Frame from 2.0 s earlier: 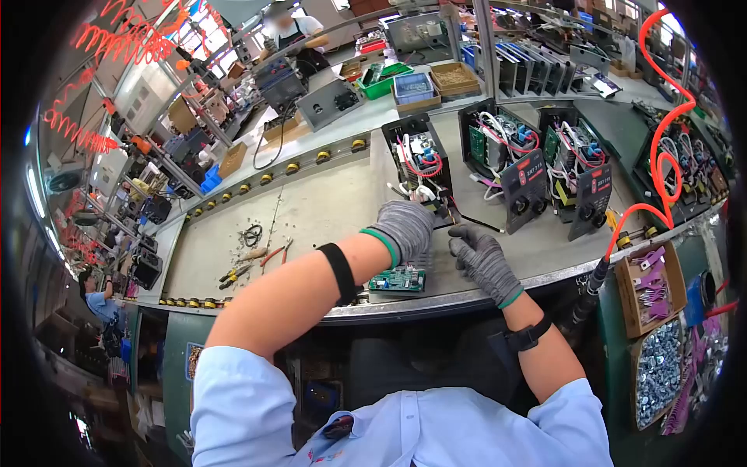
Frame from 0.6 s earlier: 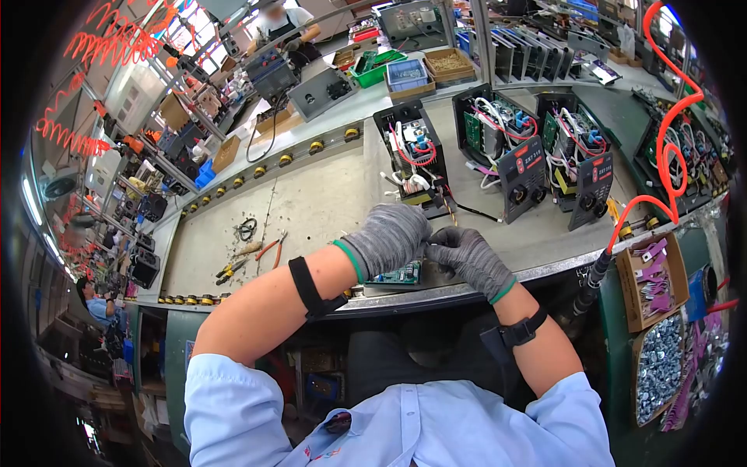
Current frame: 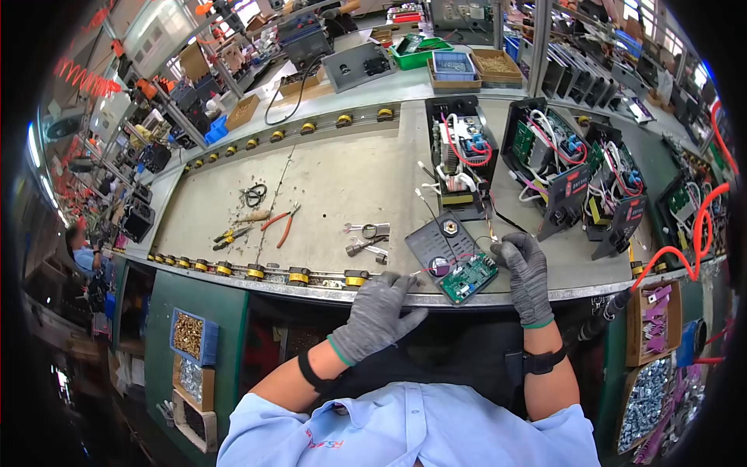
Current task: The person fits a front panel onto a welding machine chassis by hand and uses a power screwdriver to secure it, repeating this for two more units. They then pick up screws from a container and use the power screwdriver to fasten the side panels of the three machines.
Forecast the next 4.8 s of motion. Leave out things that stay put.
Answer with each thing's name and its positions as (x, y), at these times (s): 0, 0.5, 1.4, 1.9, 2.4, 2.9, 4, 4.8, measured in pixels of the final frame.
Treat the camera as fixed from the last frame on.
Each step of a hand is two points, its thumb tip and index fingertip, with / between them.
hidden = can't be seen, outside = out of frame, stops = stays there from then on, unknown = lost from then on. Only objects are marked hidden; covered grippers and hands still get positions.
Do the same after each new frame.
grey front panel with circuit board: (451, 257) (431, 252) (433, 165) (428, 182) (416, 180) (392, 172) (415, 189) (418, 193)
left hand: (421, 314)/(411, 280) (447, 303)/(433, 247) (429, 196)/(449, 164) (421, 221)/(442, 189) (422, 224)/(432, 186) (399, 195)/(401, 189) (411, 189)/(424, 195) (408, 191)/(426, 189)
right hand: (507, 245)/(504, 242) (502, 249)/(498, 246) (491, 193)/(490, 188) (479, 207)/(474, 208) (476, 208)/(472, 216) (452, 203)/(449, 219) (453, 242)/(442, 225) (433, 242)/(419, 226)

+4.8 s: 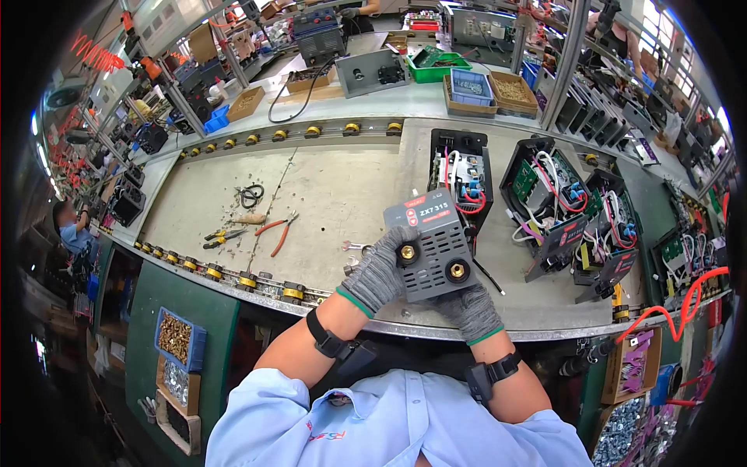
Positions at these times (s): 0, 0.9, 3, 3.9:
right hand: (432, 279)/(419, 260) (450, 270)/(442, 257) (464, 251)/(444, 248) (476, 249)/(459, 256)

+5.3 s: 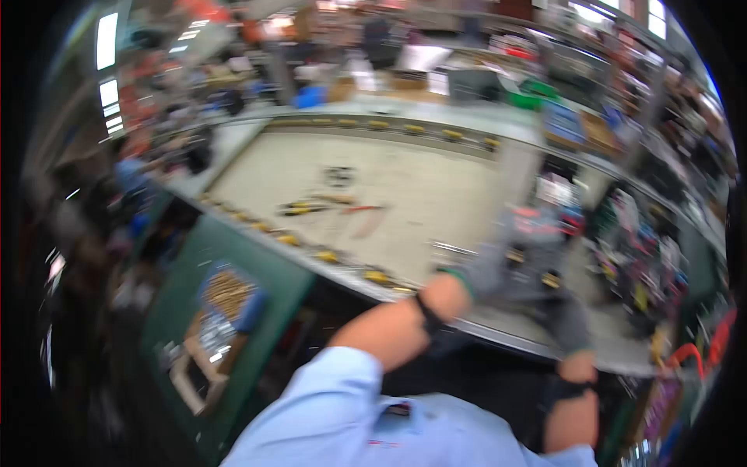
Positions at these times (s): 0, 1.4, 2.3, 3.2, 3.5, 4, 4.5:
grey front panel with circuit board: (531, 251) (533, 246) (423, 199) (418, 194) (415, 202) (418, 201) (414, 206)
open black welding machine chassis: (558, 196) (547, 200) (440, 169) stops
pneumatic screwdriver with orange coiled hose: hidden hidden (378, 1) (427, 18) (453, 30) (493, 153) (490, 189)
left hand: (528, 235)/(538, 230) (518, 218)/(528, 267) (409, 178)/(410, 209) (407, 177)/(415, 206) (395, 179)/(413, 211) (383, 174)/(415, 208) (380, 181)/(414, 210)
right hand: (549, 292)/(542, 282) (569, 188)/(568, 193) (450, 111)/(465, 114) outside (419, 6)/(429, 15) (487, 124)/(493, 128) (486, 164)/(491, 167)

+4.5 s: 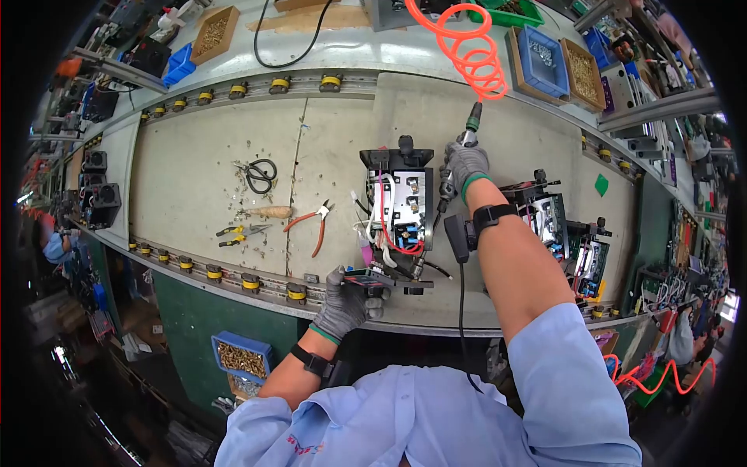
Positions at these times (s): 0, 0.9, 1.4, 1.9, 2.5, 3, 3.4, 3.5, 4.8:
welding machine unit with front panel: (542, 228) (542, 228) (542, 228) (542, 228) (520, 231) (495, 227) (496, 224) (493, 223) (497, 231)
pneumatic screwdriver with orange coiled hose: (453, 175) (450, 173) (455, 173) (606, 200) (551, 229) (555, 195) (549, 190) (545, 188) (522, 198)
left hand: (336, 265)/(380, 272) (338, 267)/(380, 272) (344, 270)/(388, 276) (523, 303)/(510, 290) (536, 232)/(512, 225) (468, 281)/(450, 284) (487, 282)/(469, 280) (488, 283)/(470, 277) (461, 274)/(481, 286)
right hand: (448, 145)/(454, 146) (437, 153)/(444, 153) (452, 143)/(462, 135) (604, 183)/(606, 172) (549, 213)/(544, 209) (555, 164)/(558, 161) (548, 158)/(550, 159) (545, 156)/(547, 158) (522, 176)/(525, 176)

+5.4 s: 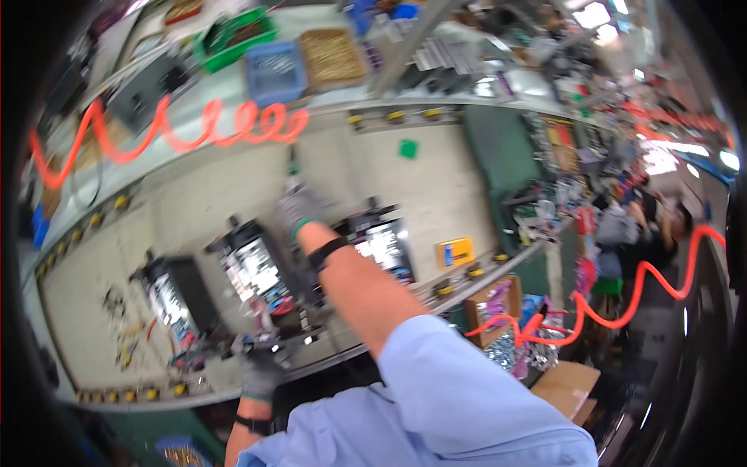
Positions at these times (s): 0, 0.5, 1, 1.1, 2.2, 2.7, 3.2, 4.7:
pneumatic screwdriver with orange coiled hose: (295, 210) (297, 187) (453, 181) (456, 182) (423, 213) (414, 223) (413, 220) (414, 214)
left hand: (237, 333)/(270, 330) (237, 337)/(276, 329) (292, 361)/(311, 362) (313, 355)/(327, 355) (375, 314)/(378, 309) (366, 313)/(381, 309) (362, 307)/(386, 305) (379, 316)/(379, 311)
right hand: (284, 194)/(291, 195) (278, 182)/(291, 177) (412, 150)/(408, 134) (428, 150)/(427, 140) (415, 183)/(420, 186) (405, 196)/(411, 199) (403, 197)/(407, 197) (406, 187)/(411, 187)

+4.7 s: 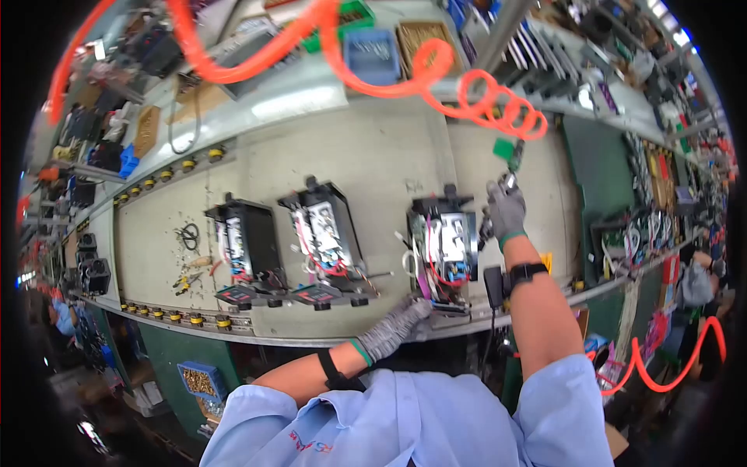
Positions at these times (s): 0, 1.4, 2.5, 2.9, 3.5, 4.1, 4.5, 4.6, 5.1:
pneumatic screwdriver with orange coiled hose: (494, 212) (90, 103) (71, 107) (71, 107) (71, 107) (71, 107) (71, 107) hidden hidden
left hand: (427, 303)/(432, 302) (173, 365)/(184, 358) (385, 366)/(384, 344) (406, 348)/(396, 330) (465, 310)/(460, 296) (427, 305)/(425, 293) (426, 307)/(417, 301) (430, 307)/(429, 307) (434, 326)/(422, 299)
right hand: (490, 182)/(496, 185) (66, 105)/(75, 80) (472, 312)/(476, 303) (463, 271)/(462, 279) (465, 302)/(468, 291) (434, 304)/(437, 294) (441, 296)/(441, 290) (443, 290)/(443, 283) (435, 305)/(410, 285)

